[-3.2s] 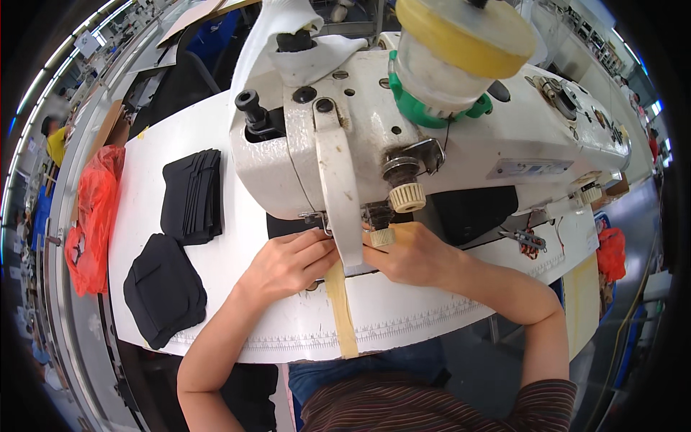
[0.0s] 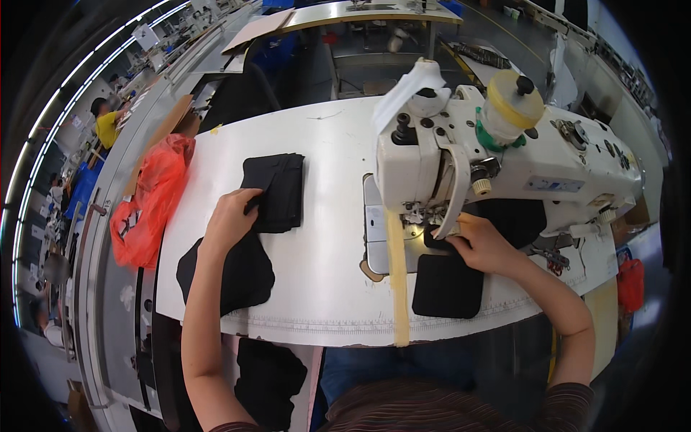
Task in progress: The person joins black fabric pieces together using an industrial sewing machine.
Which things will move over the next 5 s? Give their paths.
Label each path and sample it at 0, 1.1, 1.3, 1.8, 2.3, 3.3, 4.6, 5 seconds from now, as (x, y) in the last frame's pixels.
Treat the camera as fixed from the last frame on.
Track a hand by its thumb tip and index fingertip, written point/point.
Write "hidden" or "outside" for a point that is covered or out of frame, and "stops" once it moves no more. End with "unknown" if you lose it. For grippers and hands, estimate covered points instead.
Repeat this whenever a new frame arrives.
rounded black fabric piece: (448, 279) (437, 277) (437, 280) (434, 283) (434, 284) (433, 278) (433, 267) (434, 256)
notched black fabric piece: (270, 192) (357, 270) (365, 277) (373, 275) (376, 276) (374, 270) (375, 259) (373, 255)
left hand: (261, 211)/(266, 193) (358, 244)/(367, 227) (373, 246)/(381, 233) (385, 245)/(396, 232) (391, 244)/(401, 232) (383, 244)/(392, 235) (378, 238)/(390, 228) (377, 234)/(389, 224)
right hand: (453, 244)/(448, 234) (422, 246)/(420, 244) (421, 248)/(422, 247) (421, 249)/(425, 247) (420, 247)/(421, 246) (424, 247)/(423, 244) (423, 244)/(418, 237) (446, 277)/(423, 256)

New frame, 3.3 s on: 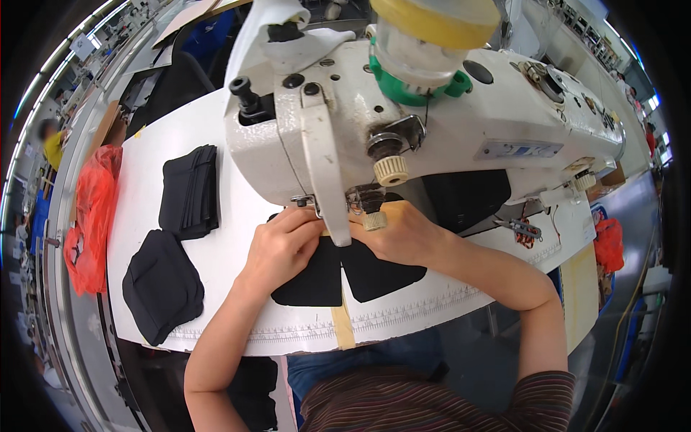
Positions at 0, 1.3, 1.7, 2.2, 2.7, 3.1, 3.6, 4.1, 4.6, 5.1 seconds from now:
rounded black fabric piece: (378, 267) (376, 254) (376, 242) (378, 252) (379, 221) (380, 223) (379, 226) (380, 228) (383, 227) (380, 220)
notched black fabric piece: (308, 266) (308, 251) (306, 247) (299, 249) (304, 235) (297, 228) stops
left hand: (314, 234)/(323, 223) (309, 227)/(321, 214) (307, 223)/(319, 210) (291, 211)/(299, 196) (274, 235)/(286, 206) (300, 252)/(313, 217) (316, 248)/(326, 222) (314, 243)/(322, 223) (319, 242)/(328, 223) (318, 237)/(326, 217)
right hand: (362, 232)/(361, 229) (362, 228)/(355, 221) (393, 264)/(361, 243) (372, 259)/(351, 239) (367, 239)/(359, 225) (362, 240)/(355, 227) (365, 241)/(359, 229) (368, 243)/(360, 232) (367, 243)/(358, 229) (364, 237)/(356, 223)

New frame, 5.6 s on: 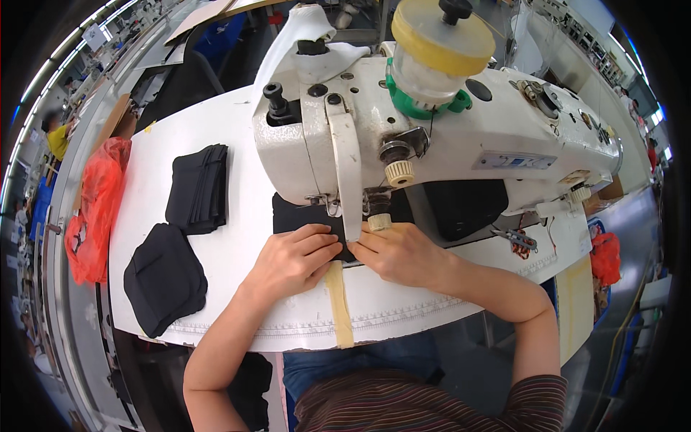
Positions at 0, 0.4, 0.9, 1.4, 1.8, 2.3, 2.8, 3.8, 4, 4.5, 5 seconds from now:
rounded black fabric piece: (383, 218) (380, 219) (383, 211) (376, 202) (374, 201) (371, 199) (369, 197) hidden hidden hidden hidden
notched black fabric piece: (302, 219) (306, 220) (301, 216) (301, 205) hidden hidden hidden (243, 388) stops
rounded black fabric piece: hidden hidden hidden hidden hidden (460, 210) (457, 212) (392, 280) (395, 280) (391, 275) (388, 268)
notched black fabric piece: hidden hidden hidden hidden hidden hidden hidden (197, 192) (199, 190) (268, 259) (287, 271)
left hand: (327, 256)/(337, 245) (326, 255)/(335, 243) (321, 251)/(334, 239) (316, 244)/(333, 234) (312, 229)/(320, 224) (299, 225)/(309, 217) (290, 172)/(288, 160) (192, 220)/(188, 195) (184, 210)/(187, 191) (284, 277)/(285, 261) (290, 239)/(292, 222)
right hand: (370, 256)/(361, 244) (368, 249)/(354, 240) (372, 251)/(362, 241) (368, 244)/(350, 232) (368, 237)/(363, 233) (467, 224)/(457, 205) (480, 218)/(473, 203) (392, 267)/(381, 247) (401, 258)/(376, 236) (396, 231)/(382, 218) (372, 234)/(367, 228)

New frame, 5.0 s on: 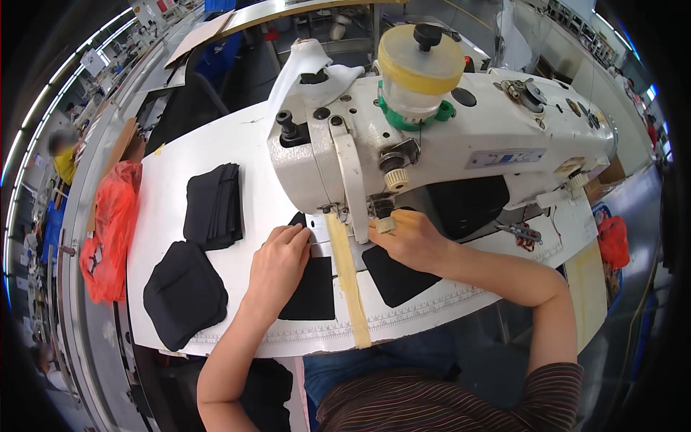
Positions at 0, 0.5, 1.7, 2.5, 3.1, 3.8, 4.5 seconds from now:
notched black fabric piece: (304, 279) (319, 283) (327, 282) (324, 275) (326, 279) (326, 279) (325, 265)
left hand: (304, 248)/(306, 232) (318, 241)/(321, 227) (333, 245)/(343, 232) (331, 242)/(337, 235) (333, 249)/(339, 237) (331, 248)/(341, 237) (329, 241)/(341, 228)
right hand: (382, 238)/(377, 233) (375, 243)/(380, 242) (375, 240)/(380, 241) (374, 241)/(372, 237) (373, 243)/(371, 238) (374, 243)/(372, 238) (370, 236)/(360, 227)

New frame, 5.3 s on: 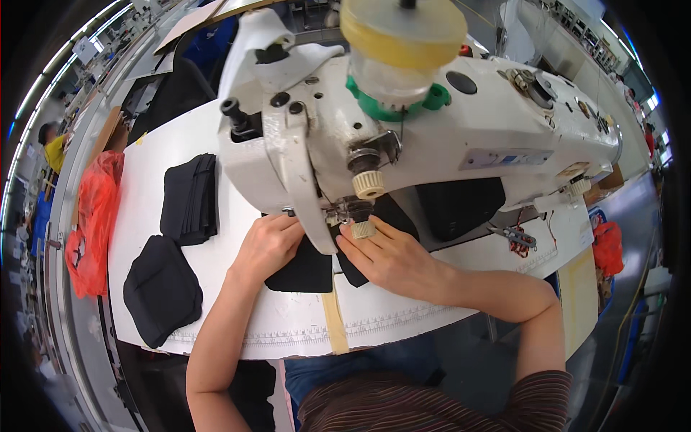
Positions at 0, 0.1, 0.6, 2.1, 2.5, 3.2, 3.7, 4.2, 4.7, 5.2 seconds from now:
rounded black fabric piece: (375, 248) (376, 247) (371, 238) (377, 232) (381, 232) (377, 224) (377, 221) (376, 219) (376, 216) (378, 210)
notched black fabric piece: (300, 259) (300, 258) (288, 258) (297, 241) (300, 240) (300, 233) (298, 226) (298, 221) (296, 225) (297, 217)
left hand: (297, 234)/(314, 220) (296, 229)/(312, 218) (279, 229)/(272, 206) (311, 257)/(327, 229) (312, 253)/(327, 225) (316, 246)/(324, 224) (321, 266)/(331, 252) (317, 255)/(327, 239) stops
right hand: (367, 259)/(349, 238) (366, 262)/(350, 237) (357, 264)/(342, 239) (357, 256)/(351, 237) (362, 255)/(354, 236) (361, 247)/(348, 223) (366, 261)/(355, 251) (364, 253)/(351, 241) (369, 255)/(358, 244) (363, 253)/(347, 241)

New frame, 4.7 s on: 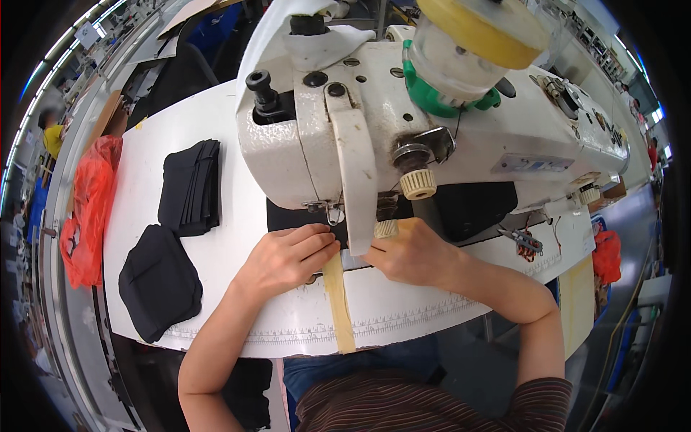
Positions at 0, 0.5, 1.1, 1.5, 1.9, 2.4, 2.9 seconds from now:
rounded black fabric piece: (385, 214) (387, 207) (380, 198) (375, 193) (320, 185) (233, 175) hidden
notched black fabric piece: (298, 218) (300, 210) hidden hidden hidden (164, 203) (220, 389)
rounded black fabric piece: hidden hidden hidden (469, 204) (465, 212) (472, 206) (410, 265)
left hand: (321, 253)/(334, 243) (319, 253)/(335, 238) (308, 236)/(319, 223) (292, 230)/(308, 217) (250, 178)/(247, 170) (153, 167)/(148, 167) (148, 237)/(132, 218)
right hand: (376, 254)/(366, 243) (370, 252)/(354, 239) (372, 239)/(367, 237) (468, 232)/(454, 214) (486, 222)/(481, 201) (499, 209)/(491, 194) (412, 288)/(395, 275)

